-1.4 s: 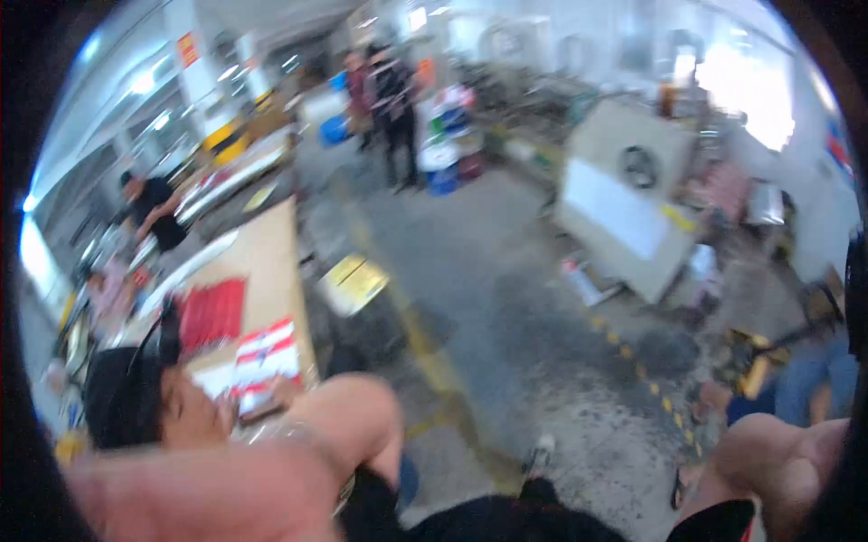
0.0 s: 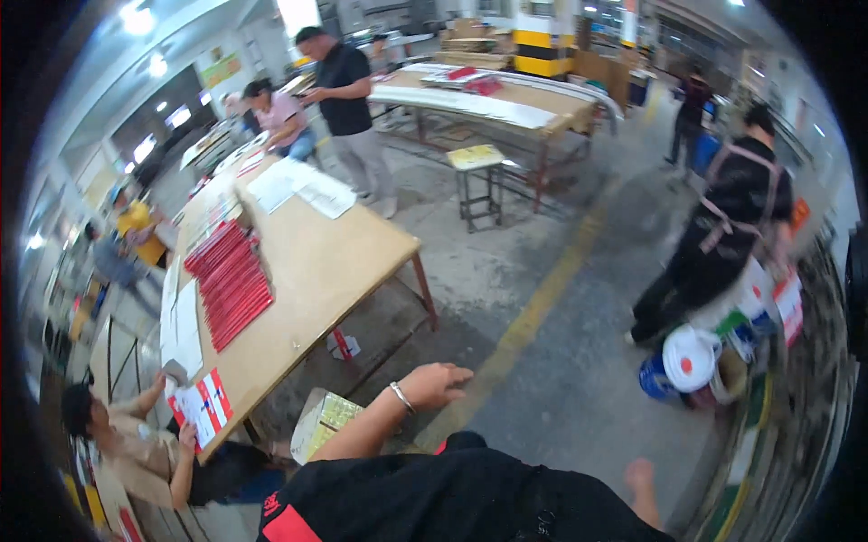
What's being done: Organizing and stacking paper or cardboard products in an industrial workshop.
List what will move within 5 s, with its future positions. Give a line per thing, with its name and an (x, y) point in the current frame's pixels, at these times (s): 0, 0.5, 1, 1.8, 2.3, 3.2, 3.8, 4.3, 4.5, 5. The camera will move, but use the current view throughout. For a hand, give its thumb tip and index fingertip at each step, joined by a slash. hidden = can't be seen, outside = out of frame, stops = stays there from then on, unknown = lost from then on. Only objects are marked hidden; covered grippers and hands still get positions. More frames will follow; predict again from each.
left hand: (463, 393)/(472, 371) (504, 256)/(506, 243) (527, 184)/(527, 178) (510, 135)/(509, 132) (513, 130)/(512, 127) (514, 136)/(514, 131) (479, 171)/(476, 171) (449, 184)/(449, 186) (451, 172)/(452, 174) (445, 148)/(448, 149)
right hand: (636, 460)/(634, 464) (640, 298)/(642, 299) (615, 214)/(615, 218) (556, 136)/(554, 131) (553, 141)/(553, 132) (549, 138)/(550, 132) (556, 133)/(556, 126) (501, 153)/(497, 146) (503, 147)/(501, 141) (497, 157)/(503, 154)

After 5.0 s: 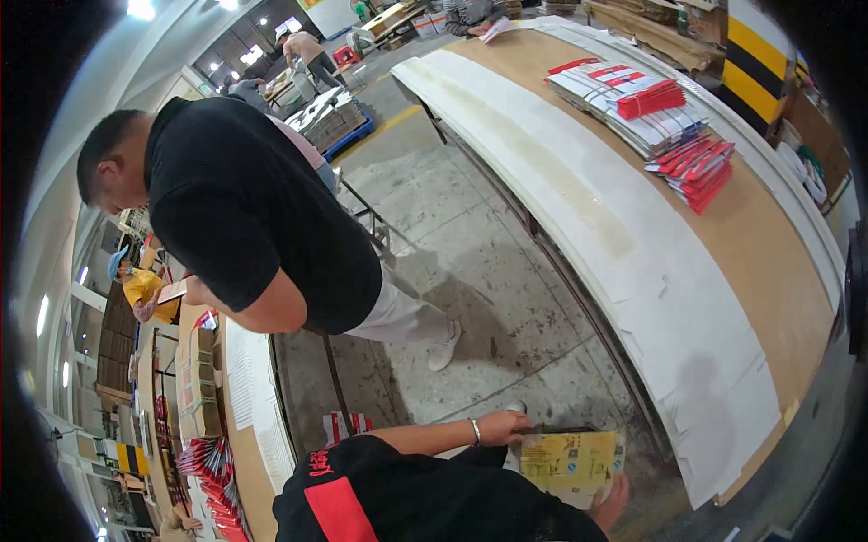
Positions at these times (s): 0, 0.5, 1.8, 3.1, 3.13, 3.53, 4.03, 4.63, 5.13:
stool with yellow seat: (571, 462) (572, 472) (624, 475) hidden hidden hidden hidden hidden hidden
left hand: (520, 440)/(531, 427) (498, 454)/(510, 444) (683, 385)/(705, 363) (681, 386)/(703, 366) (681, 385)/(704, 366) (681, 385)/(702, 365) (685, 378)/(706, 359) (677, 373)/(689, 372) (672, 388)/(688, 372)
right hand: (605, 491)/(625, 478) (575, 493)/(567, 487) (735, 430)/(750, 419) (735, 431)/(747, 422) (734, 433)/(746, 424) (736, 427)/(749, 417) (737, 426)/(751, 414) (708, 469)/(731, 446) (698, 499)/(703, 480)

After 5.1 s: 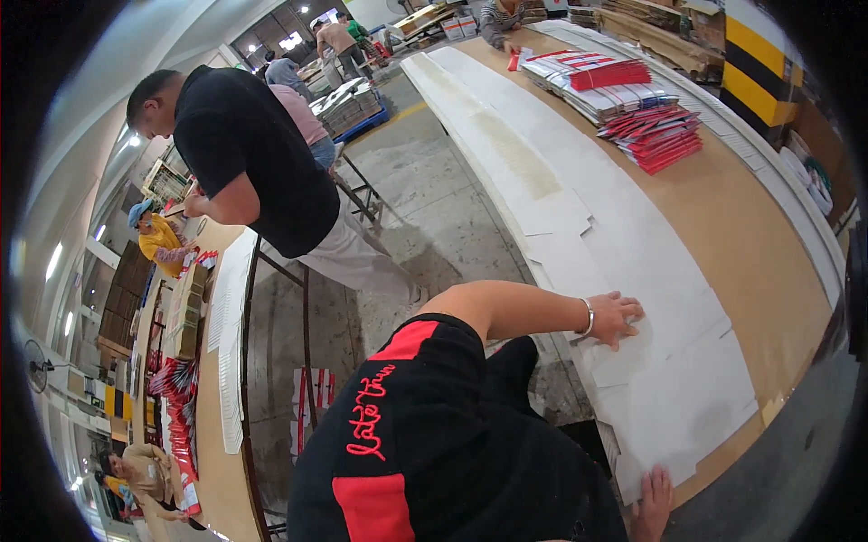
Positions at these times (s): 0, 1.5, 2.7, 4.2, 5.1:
red and white carton blank: (674, 386) (697, 382) (727, 384) (697, 359) (698, 357)
left hand: (611, 352)/(633, 336) (623, 356)/(635, 350) (689, 401)/(700, 374) (595, 319)/(616, 317) (626, 331)/(646, 301)
right hand: (640, 499)/(648, 474) (676, 484)/(687, 469) unknown

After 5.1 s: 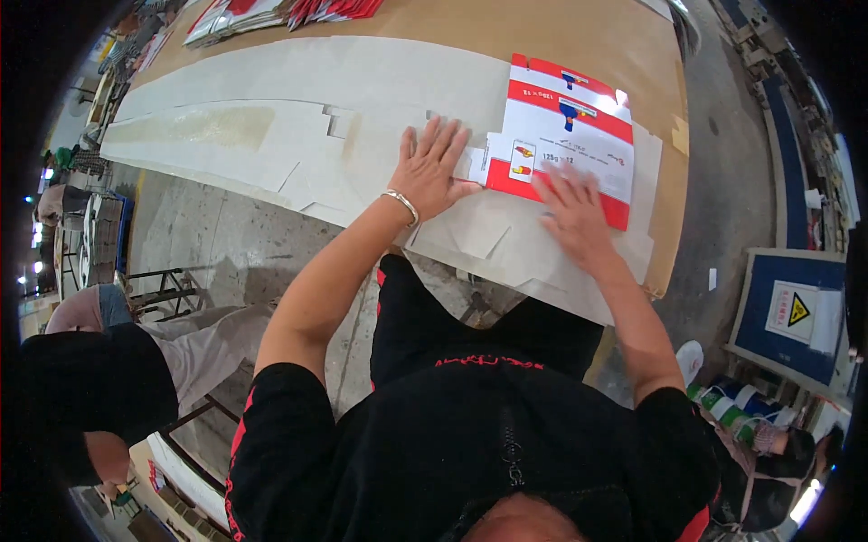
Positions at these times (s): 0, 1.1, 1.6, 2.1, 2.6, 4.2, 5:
red and white carton blank: (564, 144) (563, 143) (572, 144) (572, 144) (571, 145) (418, 61) outside
left hand: (465, 181)/(461, 136) (393, 129)/(338, 125) (444, 153)/(447, 110) (474, 180)/(485, 145) (469, 178)/(481, 147) (422, 191)/(419, 165) (442, 211)/(436, 173)
right hand: (545, 221)/(542, 180) (520, 218)/(518, 176) (555, 195)/(522, 167) (541, 198)/(518, 171) (540, 203)/(514, 177) (522, 88)/(520, 75) (525, 153)/(506, 99)

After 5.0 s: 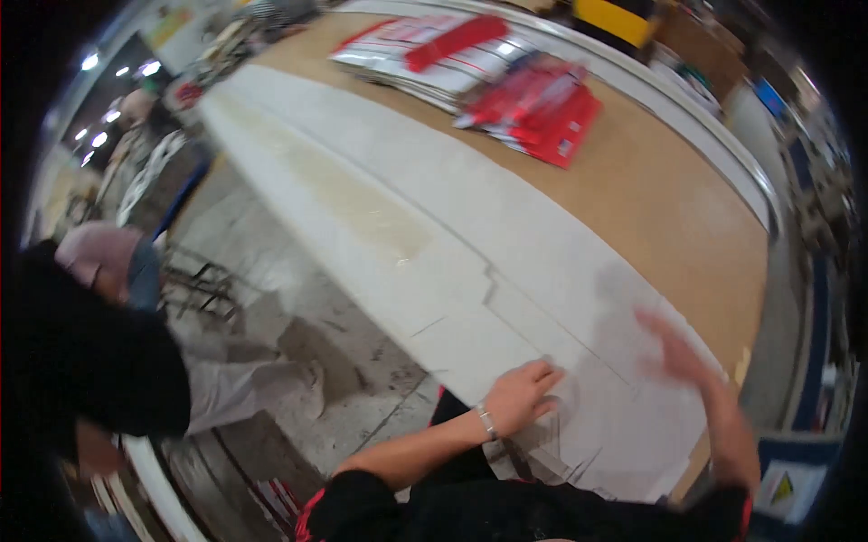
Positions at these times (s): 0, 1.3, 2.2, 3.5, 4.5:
red and white carton blank: (624, 406) (654, 401) (668, 389) (662, 372) (662, 390)
left hand: (553, 403)/(562, 369) (585, 403)/(587, 390) (629, 403)/(641, 374) (520, 378)/(545, 380) (513, 399)/(545, 353)
right hand: (635, 371)/(638, 312) (663, 487)/(678, 474) (688, 447)/(702, 430) (661, 435)/(667, 415) (595, 436)/(616, 399)

